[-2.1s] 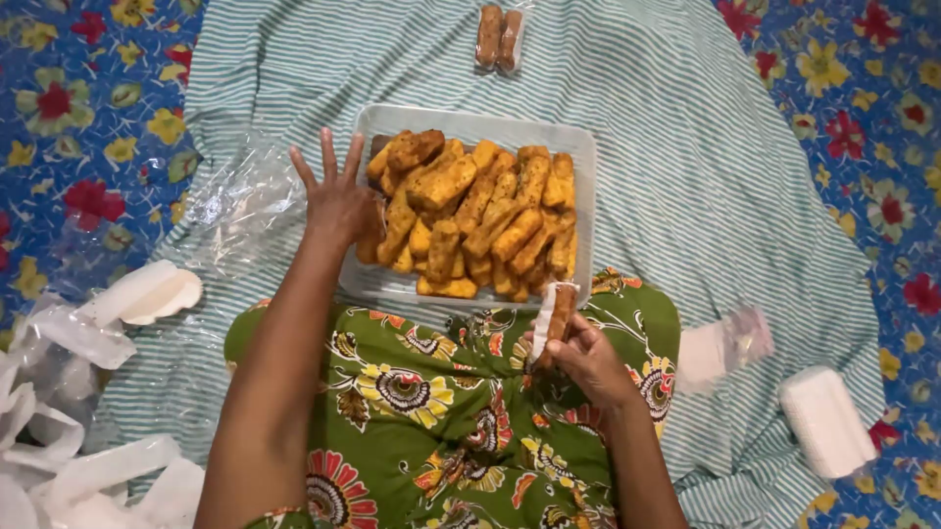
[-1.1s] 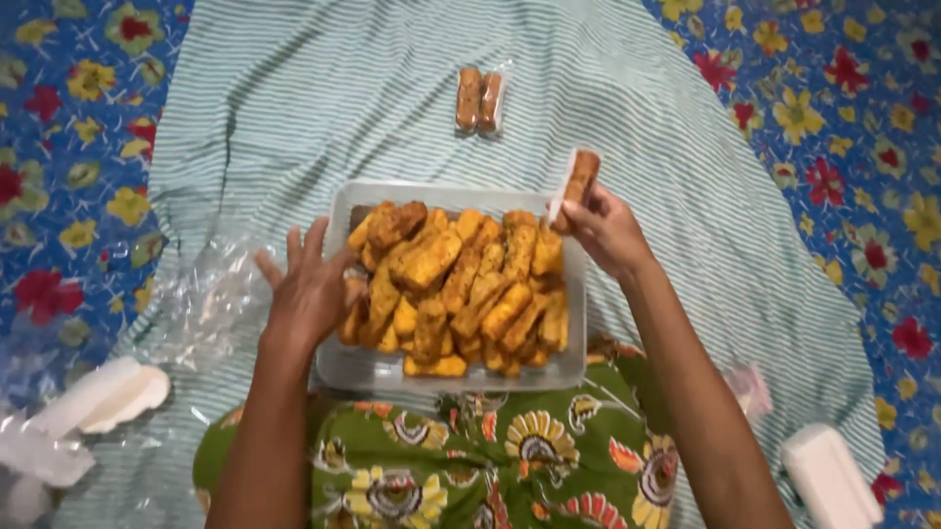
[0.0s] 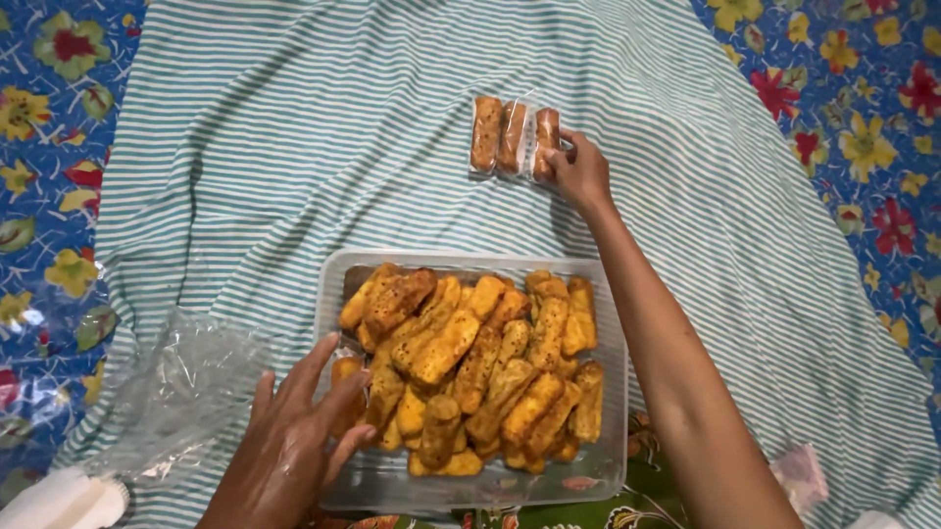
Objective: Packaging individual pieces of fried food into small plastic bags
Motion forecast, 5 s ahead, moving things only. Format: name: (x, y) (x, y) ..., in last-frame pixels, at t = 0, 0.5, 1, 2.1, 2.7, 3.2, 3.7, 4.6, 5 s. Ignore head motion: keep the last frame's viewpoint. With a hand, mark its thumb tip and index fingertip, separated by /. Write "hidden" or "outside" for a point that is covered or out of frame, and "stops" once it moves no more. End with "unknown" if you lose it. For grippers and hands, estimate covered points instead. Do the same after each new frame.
white paper liner: (44, 501) (44, 501) (44, 501) (73, 455) (58, 469) (19, 486) (472, 513) (551, 500) (567, 502)
left hand: (361, 437)/(364, 380) (361, 434)/(368, 382) (380, 409)/(380, 370) (96, 466)/(78, 452) (38, 494)/(33, 488) outside outside/(456, 505) outside/(514, 508) outside/(513, 504)
right hand: (550, 153)/(555, 132) (599, 139)/(605, 139) (679, 198)/(689, 187) (716, 423)/(702, 407) (697, 409)/(681, 388) (697, 428)/(687, 400) (515, 520)/(492, 479) (553, 490)/(544, 446) (580, 492)/(565, 452)

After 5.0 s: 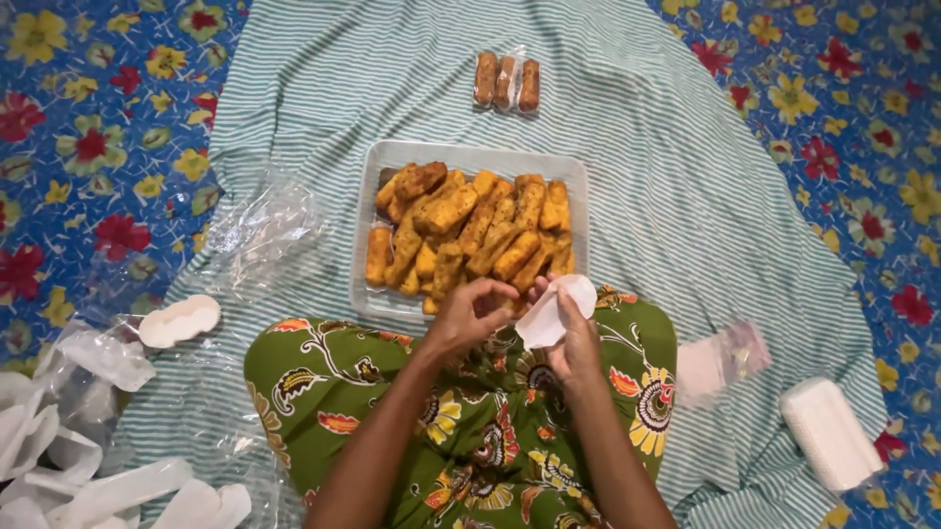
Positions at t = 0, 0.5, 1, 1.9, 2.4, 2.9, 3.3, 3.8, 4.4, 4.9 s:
white paper liner: (554, 312) (562, 315) (509, 281) (429, 235) (416, 235) (412, 237) (425, 239) (467, 250) (492, 293) (490, 290)
golden fried roll: (493, 247) (493, 247) (493, 247) (493, 256) (497, 254) (489, 255) (482, 259) (501, 258) (487, 284) (490, 276)
left hand: (510, 318)/(513, 297) (484, 270)/(481, 250) (498, 285)/(490, 279) (427, 241)/(415, 225) (421, 240)/(406, 223) (421, 240)/(407, 223) (423, 241)/(414, 224) (458, 256)/(452, 232) (473, 267)/(487, 257) (477, 265)/(488, 256)
right hand: (562, 293)/(553, 277) (563, 300)/(555, 286) (505, 270)/(510, 269) (505, 250)/(515, 237) (500, 242)/(508, 224) (496, 250)/(506, 235) (492, 262)/(489, 237) (519, 255)/(508, 227) (499, 277)/(489, 248) (501, 266)/(494, 235)

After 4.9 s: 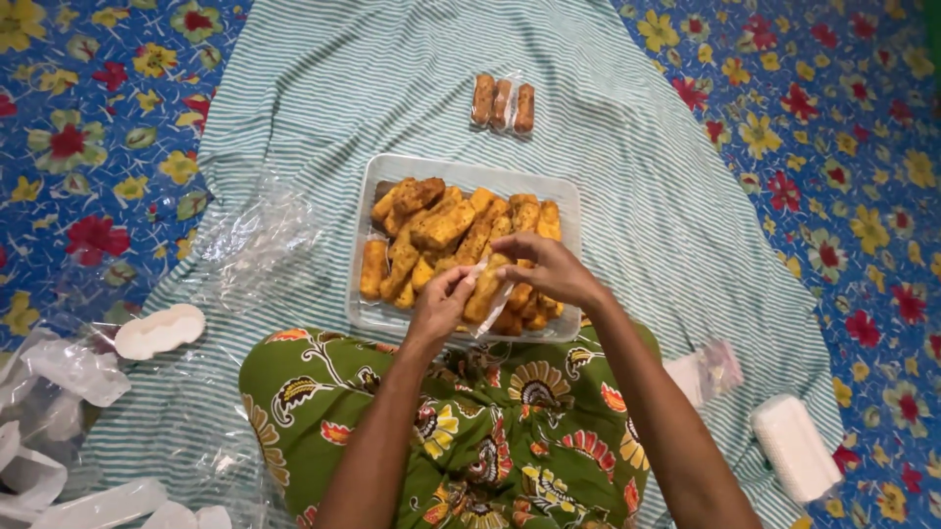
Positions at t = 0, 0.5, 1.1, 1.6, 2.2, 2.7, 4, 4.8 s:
white paper liner: (493, 304) (505, 311) (517, 316) (522, 308) (521, 303) (512, 294) (464, 253) hidden
golden fried roll: (487, 289) (506, 296) (511, 289) (514, 294) (513, 294) (509, 291) (460, 244) (456, 248)
left hand: (473, 279)/(483, 270) (486, 287)/(499, 281) (502, 302)/(498, 285) (506, 321)/(498, 293) (512, 326)/(491, 284) (499, 319)/(495, 291) (461, 270)/(451, 238) (482, 262)/(455, 222)
right hand: (498, 281)/(491, 250) (555, 277)/(493, 268) (572, 286)/(522, 266) (573, 290)/(528, 263) (562, 291)/(524, 268) (554, 284)/(507, 270) (540, 244)/(493, 244) (575, 283)/(520, 239)

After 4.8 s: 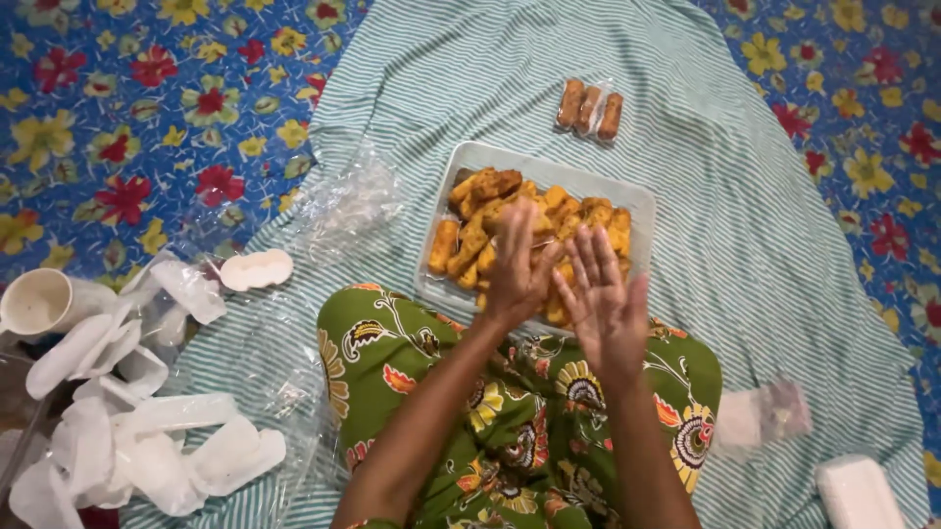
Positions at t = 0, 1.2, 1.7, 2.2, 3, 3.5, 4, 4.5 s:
small clear plastic bag: hidden (356, 206) (397, 212) (499, 274) (583, 279) (602, 294) (609, 314) (620, 322)
left hand: (556, 245)/(537, 204) (339, 227)/(329, 221) (391, 216)/(378, 207) (472, 250)/(464, 246) (487, 252)/(484, 240) (552, 305)/(549, 284) (573, 335)/(575, 313) (555, 292)/(553, 279)
right hand: (651, 272)/(598, 227) (573, 311)/(573, 288) (552, 306)/(552, 282) (567, 268)/(565, 273) (632, 285)/(624, 287) (646, 296)/(628, 284) (630, 296)/(606, 277) (647, 302)/(628, 295)

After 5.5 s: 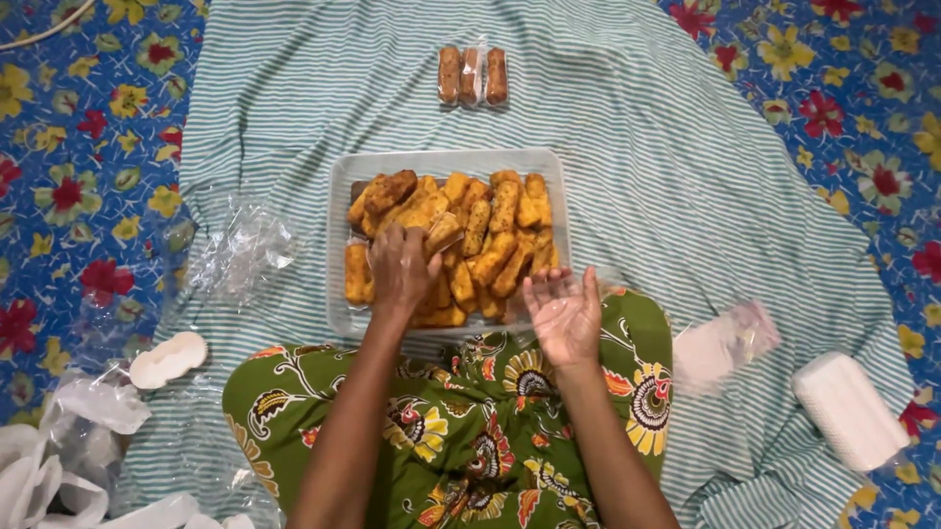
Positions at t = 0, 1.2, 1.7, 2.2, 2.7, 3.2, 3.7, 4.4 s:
white paper liner: (443, 242) (488, 368) (486, 364) (515, 344) (519, 348) (522, 334) (522, 333) (511, 308)
golden fried roll: (438, 234) (487, 367) (484, 366) (512, 346) (517, 345) (523, 333) (521, 333) (514, 314)
small clear plastic bag: (553, 300) (553, 315) (548, 323) (549, 309) (544, 321) (538, 315) (532, 321) (520, 317)
left hand: (437, 259)/(422, 238) (478, 383)/(475, 364) (480, 390)/(467, 364) (512, 368)/(496, 347) (504, 390)/(485, 350) (500, 380)/(489, 355) (493, 393)/(479, 373) (481, 358)/(465, 363)
right hand: (590, 268)/(565, 265) (599, 272)/(559, 274) (589, 272)/(552, 285) (570, 293)/(531, 285) (540, 303)/(538, 292) (520, 314)/(514, 301) (506, 332)/(502, 315) (476, 348)/(482, 320)

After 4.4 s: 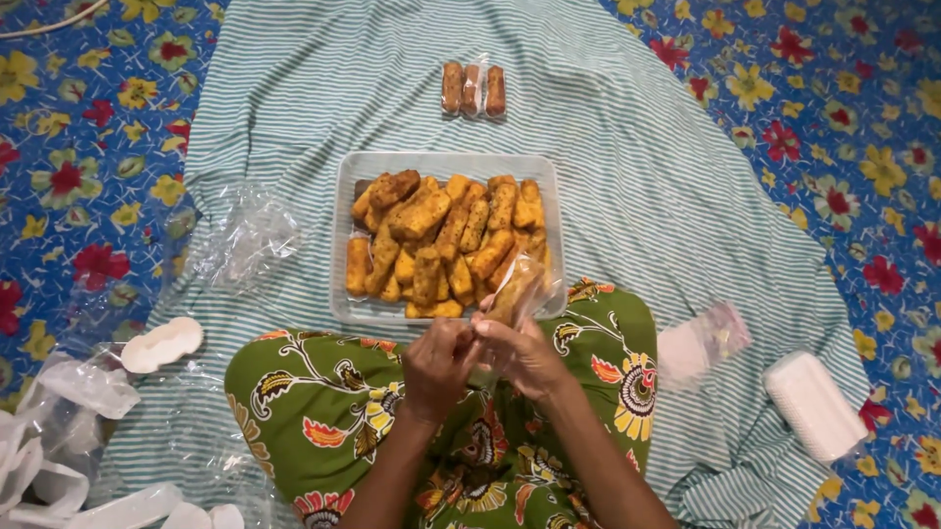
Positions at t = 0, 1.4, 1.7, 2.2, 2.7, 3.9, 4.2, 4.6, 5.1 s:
white paper liner: (510, 289) (493, 325) (495, 346) (506, 326) (495, 293) (488, 298) (492, 301) stops
golden fried roll: (513, 294) (487, 327) (488, 348) (502, 335) (492, 306) (484, 309) (488, 312) (493, 313) (496, 312)
small clear plastic bag: (518, 298) (494, 337) (497, 353) (510, 339) (496, 304) (488, 305) (491, 309) (497, 310) (499, 309)
left hand: (479, 338)/(465, 342) (469, 293)/(475, 268) (482, 323)/(488, 308) (482, 312)/(484, 305) (461, 282)/(463, 281) (450, 278)/(453, 289) (458, 282)/(449, 294) (459, 293)/(444, 297) (457, 285)/(464, 279)
right hand: (478, 325)/(482, 301) (489, 379)/(484, 360) (502, 388)/(493, 370) (507, 370)/(484, 345) (523, 306)/(522, 292) (540, 291)/(551, 296) (536, 291)/(551, 281) (536, 293)/(553, 277) (541, 299)/(557, 276)

